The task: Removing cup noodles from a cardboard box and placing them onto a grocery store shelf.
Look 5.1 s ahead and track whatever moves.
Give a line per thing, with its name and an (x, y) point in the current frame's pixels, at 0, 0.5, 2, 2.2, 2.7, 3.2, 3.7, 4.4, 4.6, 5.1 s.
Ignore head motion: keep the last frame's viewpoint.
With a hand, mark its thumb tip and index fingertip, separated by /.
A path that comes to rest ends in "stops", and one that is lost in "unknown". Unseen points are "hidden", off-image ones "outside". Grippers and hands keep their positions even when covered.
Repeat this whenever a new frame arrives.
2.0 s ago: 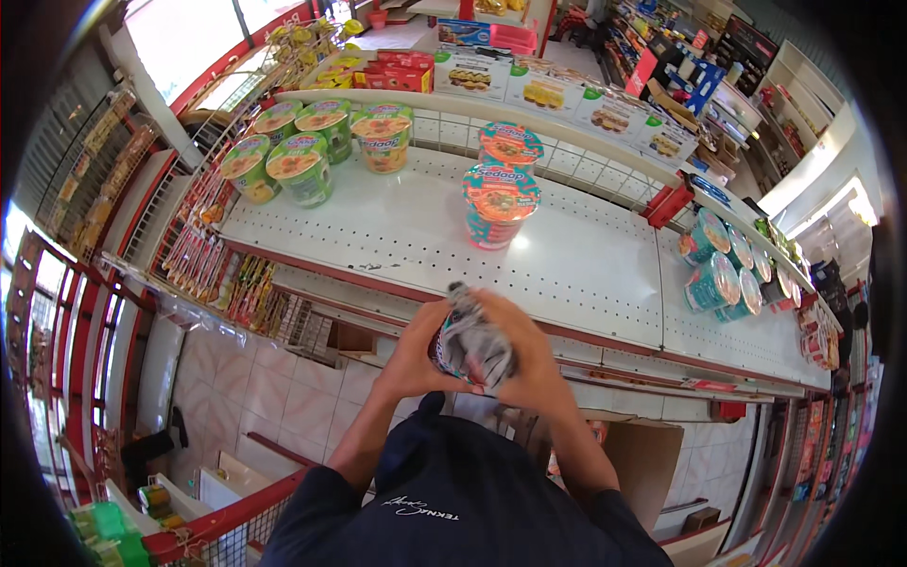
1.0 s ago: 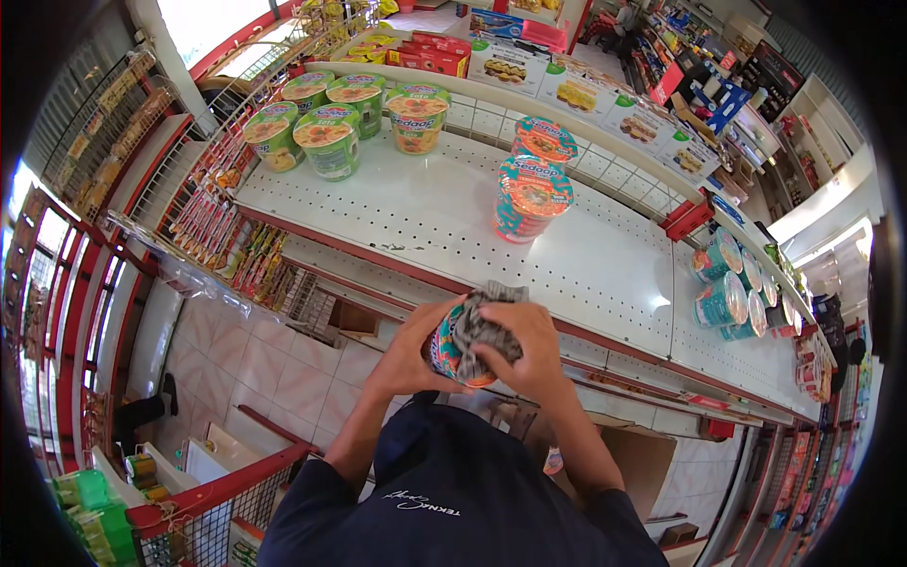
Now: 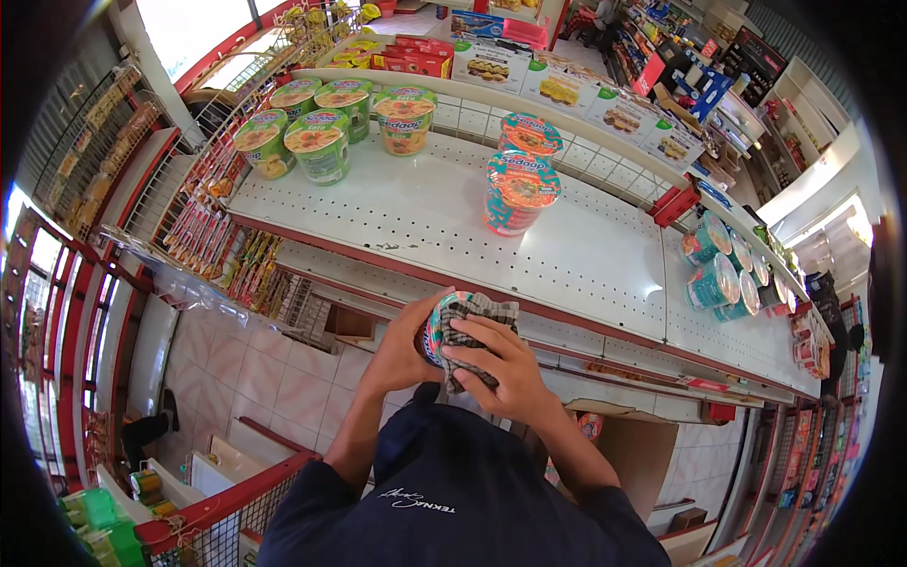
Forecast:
teal and orange noodle cup: (446, 333) (453, 335) (478, 295) (486, 302) (474, 332) (469, 353) (452, 349) (440, 338) (446, 343) (456, 328)
gray checkered cloth: (475, 337) (489, 320) (513, 323) (515, 345) (520, 367) (506, 364) (486, 357) (477, 370) (472, 382) (485, 375)
left hand: (456, 375)/(449, 294) (459, 383)/(446, 289) (469, 284)/(470, 263) (480, 300)/(477, 279) (453, 332)/(476, 315) (462, 352)/(436, 302) (430, 343)/(436, 323) (420, 336)/(436, 322) (423, 338)/(434, 321) (429, 332)/(449, 315)
right hand: (462, 370)/(449, 347) (480, 332)/(475, 308) (496, 348)/(511, 315) (485, 379)/(483, 363) (507, 392)/(518, 361) (514, 371)/(524, 331) (496, 361)/(503, 324) (456, 393)/(463, 358) (457, 403)/(459, 371) (465, 402)/(471, 363)

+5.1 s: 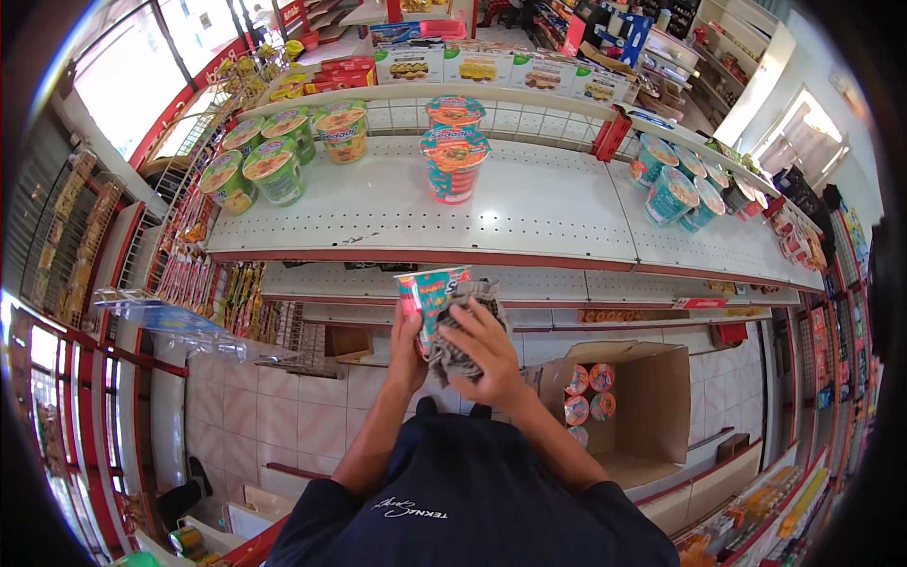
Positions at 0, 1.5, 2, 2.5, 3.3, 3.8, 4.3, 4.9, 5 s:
teal and orange noodle cup: (435, 302) (424, 271) (426, 277) (407, 283) (388, 314) (335, 310) (433, 284) (522, 166) (515, 154)
gray checkered cloth: (468, 330) (456, 311) (470, 307) (465, 319) (429, 301) (391, 236) stops
left hand: (410, 310)/(426, 293) (396, 285)/(445, 282) (401, 284)/(434, 275) (391, 293)/(415, 278) (405, 349)/(381, 291) (350, 346)/(321, 293) (416, 337)/(412, 259) (487, 253)/(479, 220) (486, 257)/(480, 232)
right hand: (457, 363)/(450, 320) (437, 348)/(431, 305) (474, 335)/(455, 303) (480, 330)/(464, 308) (423, 307)/(407, 282) (387, 256)/(373, 227) (453, 337)/(455, 268) (523, 208)/(537, 172) (517, 192)/(530, 159)

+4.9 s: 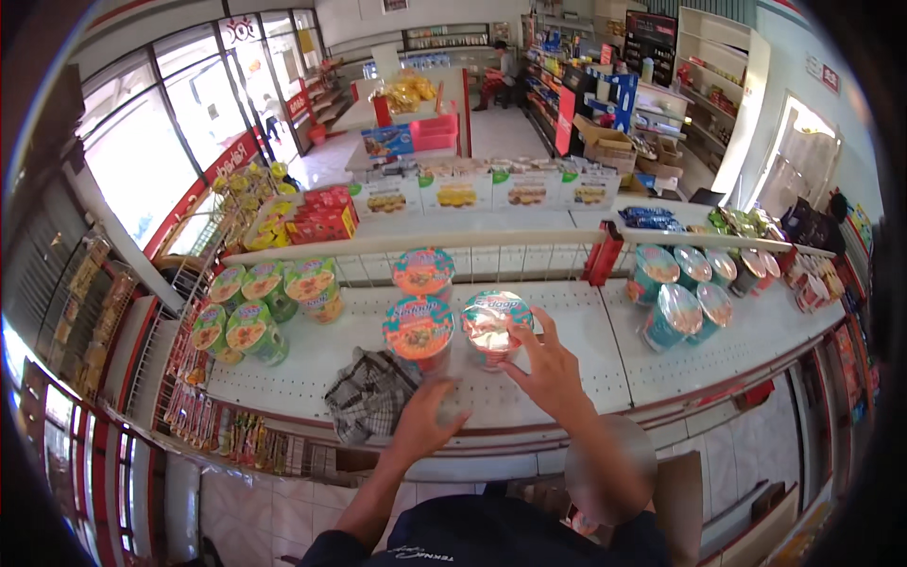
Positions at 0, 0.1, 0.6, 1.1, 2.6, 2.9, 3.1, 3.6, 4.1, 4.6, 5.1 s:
teal and orange noodle cup: (496, 327) (489, 310) (486, 279) stops
gray checkered cloth: (371, 395) (371, 395) (371, 395) (371, 395) (371, 395) (371, 395) (371, 395) (371, 395) (371, 395) (377, 383) (382, 508)
teal and orange noodle cup: (587, 537) (587, 537) (587, 537) (587, 537) (587, 537) (668, 513) (689, 525) (752, 516) outside (329, 533) (329, 541)
left hand: (467, 417)/(457, 384) (467, 419)/(460, 395) (471, 415)/(469, 399) (466, 430)/(470, 417) (529, 552)/(549, 542) (525, 550)/(545, 540) (529, 551)/(548, 542) (557, 546)/(568, 508) (472, 538)/(444, 493) (397, 513)/(349, 477) (376, 511)/(378, 477)
right hand: (502, 368)/(513, 329) (497, 348)/(507, 313) (488, 313)/(501, 277) (489, 412)/(506, 386) (582, 522)/(581, 530) (586, 514)/(584, 521) (598, 521)/(601, 527) (620, 531)/(627, 532) (496, 493)/(498, 477) (380, 416)/(382, 383) (375, 545)/(385, 524)

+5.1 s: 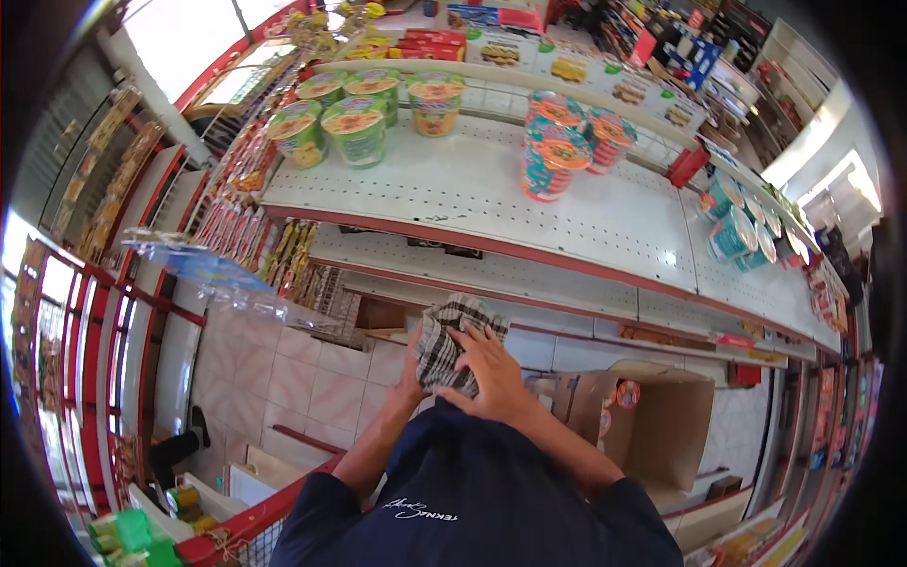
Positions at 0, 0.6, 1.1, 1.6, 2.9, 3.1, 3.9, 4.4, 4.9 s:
gray checkered cloth: (456, 343) (523, 332) (537, 335) (552, 350) (561, 320) (558, 326) (550, 351) (555, 326) (541, 334)
teal and orange noodle cup: (442, 354) (509, 325) (539, 311) (545, 316) (562, 321) (569, 314) (576, 314) (553, 302) (546, 310)
left hand: (447, 347)/(447, 312) (499, 349)/(495, 297) (523, 344)/(517, 290) (523, 358)/(513, 289) (531, 359)/(537, 294) (533, 360)/(534, 288) (534, 359)/(541, 293) (526, 350)/(517, 281) (520, 355)/(522, 293)
right hand: (443, 387)/(460, 361) (518, 337)/(522, 306) (523, 355)/(546, 302) (558, 348)/(567, 317) (544, 345)/(545, 312) (551, 352)/(551, 324) (548, 348)/(559, 334) (532, 355)/(535, 326) (522, 354)/(526, 321)

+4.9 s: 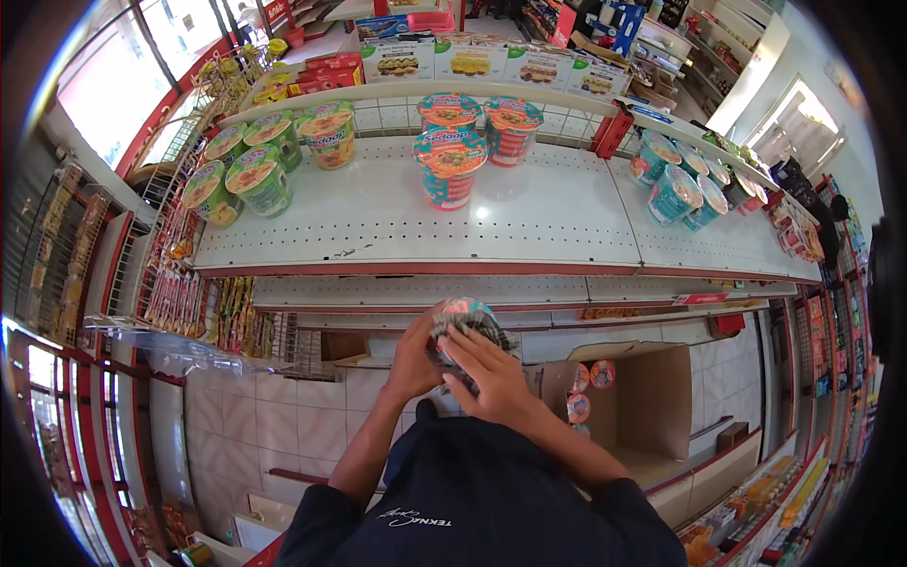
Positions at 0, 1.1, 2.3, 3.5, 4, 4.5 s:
gray checkered cloth: (475, 344) (495, 341) (505, 336) (513, 336) (514, 327) (497, 331)
teal and orange noodle cup: (459, 327) (450, 310) (466, 336) (477, 330) (480, 325) (464, 326)
left hand: (461, 368)/(448, 307) (449, 321)/(440, 300) (441, 322)/(453, 309) (459, 320)/(452, 303) (469, 322)/(463, 306) (454, 322)/(450, 310)
right hand: (456, 370)/(451, 338) (469, 363)/(466, 336) (493, 350)/(494, 315) (512, 324)/(517, 296) (510, 328)/(517, 295) (497, 338)/(509, 298)

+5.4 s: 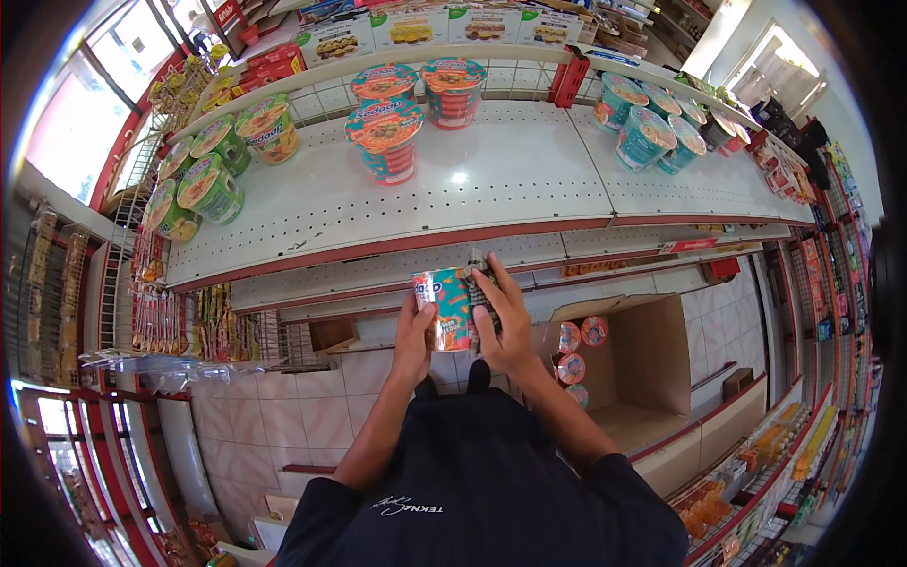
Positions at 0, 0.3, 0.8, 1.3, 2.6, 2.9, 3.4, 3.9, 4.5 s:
gray checkered cloth: (482, 298) (453, 323) (494, 299) (494, 315) (474, 288) (488, 288) (478, 293) (465, 302) (475, 290)
teal and orange noodle cup: (444, 309) (426, 302) (432, 315) (450, 312) (436, 302) (446, 308) (436, 279) (424, 288) (431, 289)
left hand: (432, 305)/(429, 289) (402, 300)/(415, 286) (405, 314)/(420, 301) (428, 315)/(438, 302) (429, 303)/(419, 286) (428, 301)/(436, 285) (417, 301)/(416, 269) (404, 308)/(415, 263) (416, 317)/(428, 258)
right hand: (474, 313)/(474, 274) (459, 336)/(451, 304) (518, 277)/(528, 274) (513, 291)/(501, 297) (471, 312)/(476, 292) (468, 341)/(472, 294) (455, 353)/(450, 321) (470, 309)/(475, 259) (467, 308)/(476, 257)

